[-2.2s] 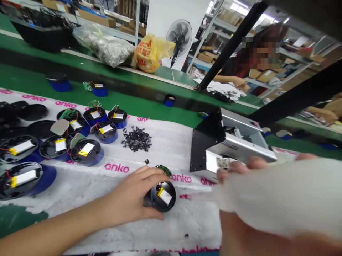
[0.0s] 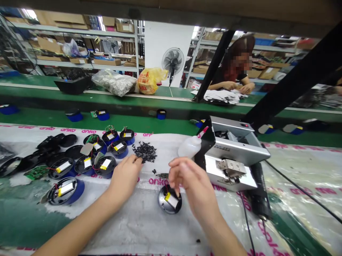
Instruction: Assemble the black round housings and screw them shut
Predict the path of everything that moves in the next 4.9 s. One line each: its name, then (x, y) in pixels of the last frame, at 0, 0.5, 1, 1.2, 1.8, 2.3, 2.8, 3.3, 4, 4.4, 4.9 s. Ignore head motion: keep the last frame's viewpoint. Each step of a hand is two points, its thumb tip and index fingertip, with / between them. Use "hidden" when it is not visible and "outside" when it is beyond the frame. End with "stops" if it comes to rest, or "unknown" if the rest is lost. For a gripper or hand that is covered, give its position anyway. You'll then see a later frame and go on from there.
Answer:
round black and blue housing: (170, 199) (170, 199) (170, 199) (170, 199) (170, 199) (170, 199) (170, 199) (170, 199) (168, 189) (171, 187) (171, 188)
round green and grey circuit board: (163, 176) (165, 173) (169, 178) (167, 175) (159, 180) (160, 180) (163, 183) (174, 179) (182, 198) stops
small black plastic piece: hidden hidden hidden (148, 162) (151, 174) (151, 175) (154, 178) hidden hidden hidden hidden
left hand: (139, 163)/(142, 164) (142, 162)/(143, 164) (142, 161)/(146, 161) (146, 163)/(148, 163) (153, 178)/(152, 172) (153, 178)/(153, 172) (158, 182)/(157, 175) (170, 187)/(172, 171) (172, 207)/(173, 175) (177, 190)/(175, 176) (178, 186)/(177, 179)
right hand: (183, 157)/(170, 163) (169, 170)/(165, 175) (165, 188)/(169, 181) (166, 184)/(166, 181) (162, 189)/(160, 183) (163, 189)/(159, 183) (168, 190)/(161, 188) (182, 187)/(169, 171) (179, 205)/(180, 187) stops

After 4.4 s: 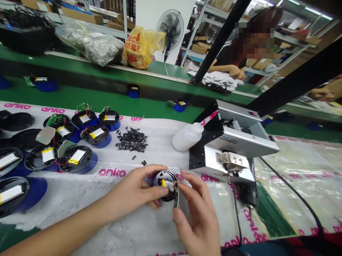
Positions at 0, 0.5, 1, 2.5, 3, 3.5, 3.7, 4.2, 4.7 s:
round green and grey circuit board: (176, 197) (176, 200) (165, 187) hidden hidden (168, 188) (166, 185) stops
black round lid: hidden hidden hidden hidden (12, 139) (152, 157) (202, 198) (191, 195) (187, 196)
left hand: (171, 190)/(169, 170) (172, 183)/(171, 174) (165, 201)/(172, 171) unknown
right hand: (175, 206)/(176, 185) (175, 207)/(175, 185) (171, 195)/(162, 185) (1, 155)/outside (10, 140)/(17, 135) (150, 161)/(146, 138) (194, 211)/(196, 178) (186, 208)/(189, 181) (183, 205)/(187, 179)

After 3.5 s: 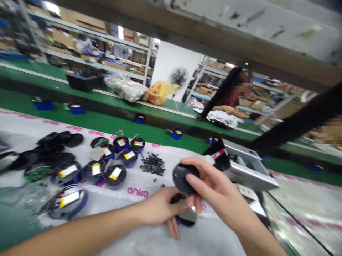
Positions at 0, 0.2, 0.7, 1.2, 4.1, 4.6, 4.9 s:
black round lid: (185, 178) (221, 224) (210, 221) (208, 219) (186, 212) stops
left hand: (195, 208)/(191, 202) (192, 207)/(187, 200) (190, 206)/(184, 200) (190, 207)/(185, 201) (196, 212)/(192, 202) (200, 216)/(191, 200) unknown
right hand: (186, 181)/(179, 164) (215, 239)/(213, 204) (206, 236)/(207, 207) (204, 231)/(207, 202) unknown

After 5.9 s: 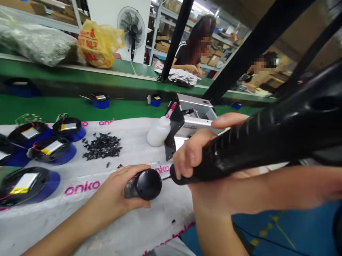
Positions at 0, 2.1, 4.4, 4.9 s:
round black and blue housing: (144, 185) (148, 187) outside outside
round black and blue housing: (22, 87) (22, 87) hidden (94, 166)
black round lid: (149, 183) (151, 187) outside outside
left hand: (148, 202)/(150, 170) (155, 206)/(156, 172) unknown

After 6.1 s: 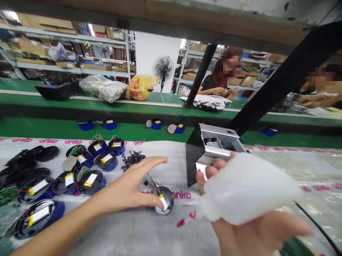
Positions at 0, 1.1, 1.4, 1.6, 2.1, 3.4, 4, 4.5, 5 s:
white squeeze glue bottle: (248, 188) (216, 182) (244, 171) (205, 143) (182, 150) (182, 154) stops
round green and grey circuit board: (150, 182) (152, 186) (152, 187) (147, 182) (147, 183) (159, 192) (153, 193) (153, 192) (164, 199)
left hand: (166, 207)/(173, 165) (162, 221)/(162, 203) (157, 216)/(159, 186) (150, 204)/(156, 176) (146, 180)/(149, 176) (145, 180)/(147, 180) (151, 176)/(147, 187) (151, 181)/(147, 193) (164, 221)/(172, 186)
right hand: (298, 220)/(231, 158) (198, 175)/(205, 161) (245, 163)/(231, 149) (223, 132)/(206, 127) (181, 144)/(171, 146) (162, 204)/(160, 189) (157, 205)/(153, 192) (160, 201)/(153, 191) (168, 206)/(161, 185)

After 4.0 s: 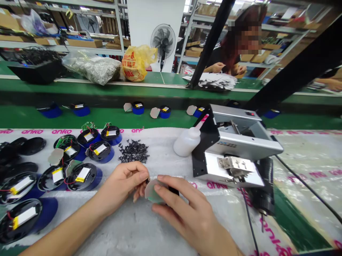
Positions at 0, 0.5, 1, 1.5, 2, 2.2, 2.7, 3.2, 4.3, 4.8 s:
round black and blue housing: (169, 195) (169, 195) (165, 197) (166, 194) (166, 194) (164, 193) (161, 194) (165, 194) hidden hidden
round green and grey circuit board: (155, 191) (155, 189) (169, 197) (180, 205) (183, 214) (171, 199) (164, 195) (165, 193) hidden hidden
left hand: (152, 171)/(148, 182) (153, 175)/(148, 188) (169, 217)/(177, 179) (169, 211)/(168, 201) (170, 189)/(158, 182) (171, 191)/(164, 178) (164, 207)/(169, 180) (166, 197)/(172, 178) unknown
right hand: (161, 205)/(155, 190) (164, 199)/(155, 188) (174, 204)/(165, 182) (178, 213)/(177, 194) (178, 214)/(176, 191) (176, 209)/(171, 192) (172, 204)/(161, 198) (172, 199)/(160, 195) outside (3, 179)/(19, 169)

